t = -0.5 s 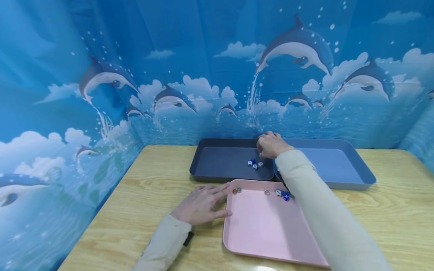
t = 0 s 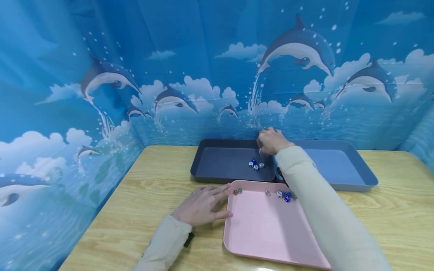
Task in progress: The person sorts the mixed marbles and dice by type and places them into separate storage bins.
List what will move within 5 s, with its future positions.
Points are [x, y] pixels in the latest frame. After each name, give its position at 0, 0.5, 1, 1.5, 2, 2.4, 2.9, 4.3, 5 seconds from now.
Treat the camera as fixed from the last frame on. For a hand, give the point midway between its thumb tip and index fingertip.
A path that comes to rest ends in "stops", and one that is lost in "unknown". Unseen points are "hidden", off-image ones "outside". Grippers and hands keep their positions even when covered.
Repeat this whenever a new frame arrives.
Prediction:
right hand: [259, 150] [261, 151] [261, 153] [259, 157] [263, 163] [270, 171] [274, 184] [276, 199] [277, 198]

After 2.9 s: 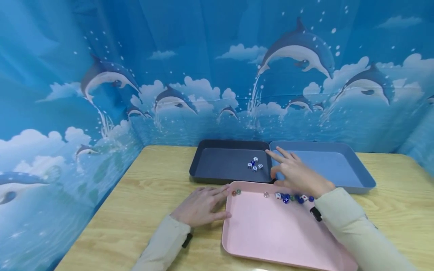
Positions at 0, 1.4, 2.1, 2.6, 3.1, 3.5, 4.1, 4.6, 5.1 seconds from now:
white die: [278, 196] [276, 196] [276, 196] [275, 196] [276, 196] [276, 197] [270, 186] [262, 167] [253, 156]
right hand: [273, 185] [275, 200] [276, 199] [275, 199] [275, 200] [276, 200] [269, 191] [261, 169] [252, 156]

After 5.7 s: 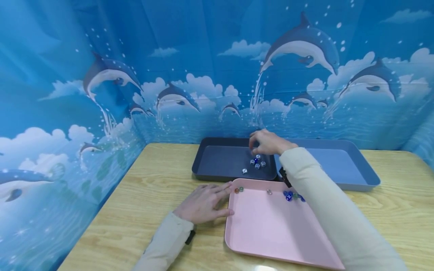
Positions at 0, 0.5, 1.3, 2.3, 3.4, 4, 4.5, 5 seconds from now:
blue die: [289, 198] [289, 198] [289, 198] [289, 198] [289, 198] [287, 199] [288, 198] [285, 189]
right hand: [250, 152] [252, 153] [263, 165] [279, 182] [290, 201] [287, 202] [287, 201] [283, 191]

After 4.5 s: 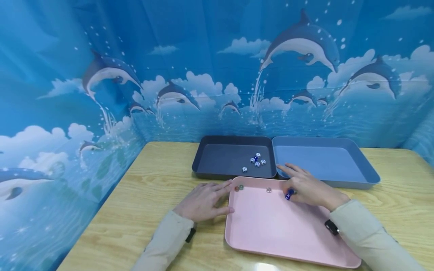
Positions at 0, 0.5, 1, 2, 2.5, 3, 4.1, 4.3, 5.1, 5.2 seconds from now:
blue die: [288, 196] [285, 187] [279, 176] [262, 158] [256, 156] hidden [252, 164] stops
right hand: [287, 200] [283, 189] [279, 180] [262, 158] [257, 157] [251, 157] [257, 160] [262, 160] [277, 167] [279, 168]

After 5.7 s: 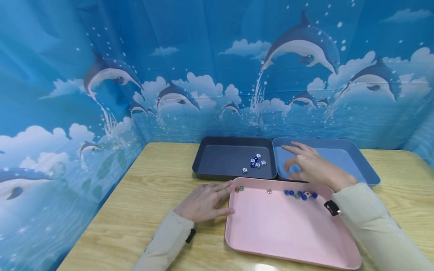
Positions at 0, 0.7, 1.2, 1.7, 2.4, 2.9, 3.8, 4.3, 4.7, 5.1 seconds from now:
white die: [308, 194] [308, 194] [308, 194] [308, 194] [306, 194] [303, 185] [274, 156] [261, 151] [258, 152] [254, 156]
right hand: [287, 178] [293, 183] [301, 169] [302, 188] [305, 196] [301, 189] [272, 158] [260, 153] [256, 153] [250, 153]

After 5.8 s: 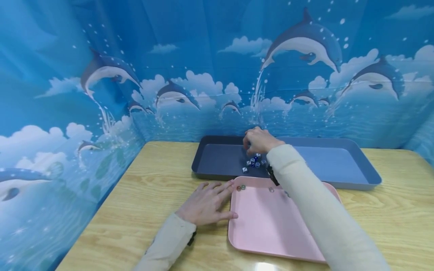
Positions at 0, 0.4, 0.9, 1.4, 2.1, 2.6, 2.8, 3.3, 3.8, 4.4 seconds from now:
right hand: [246, 153] [247, 154] [250, 156] [261, 159] [294, 177] [325, 203] [332, 209] [339, 209] [338, 209] [332, 206]

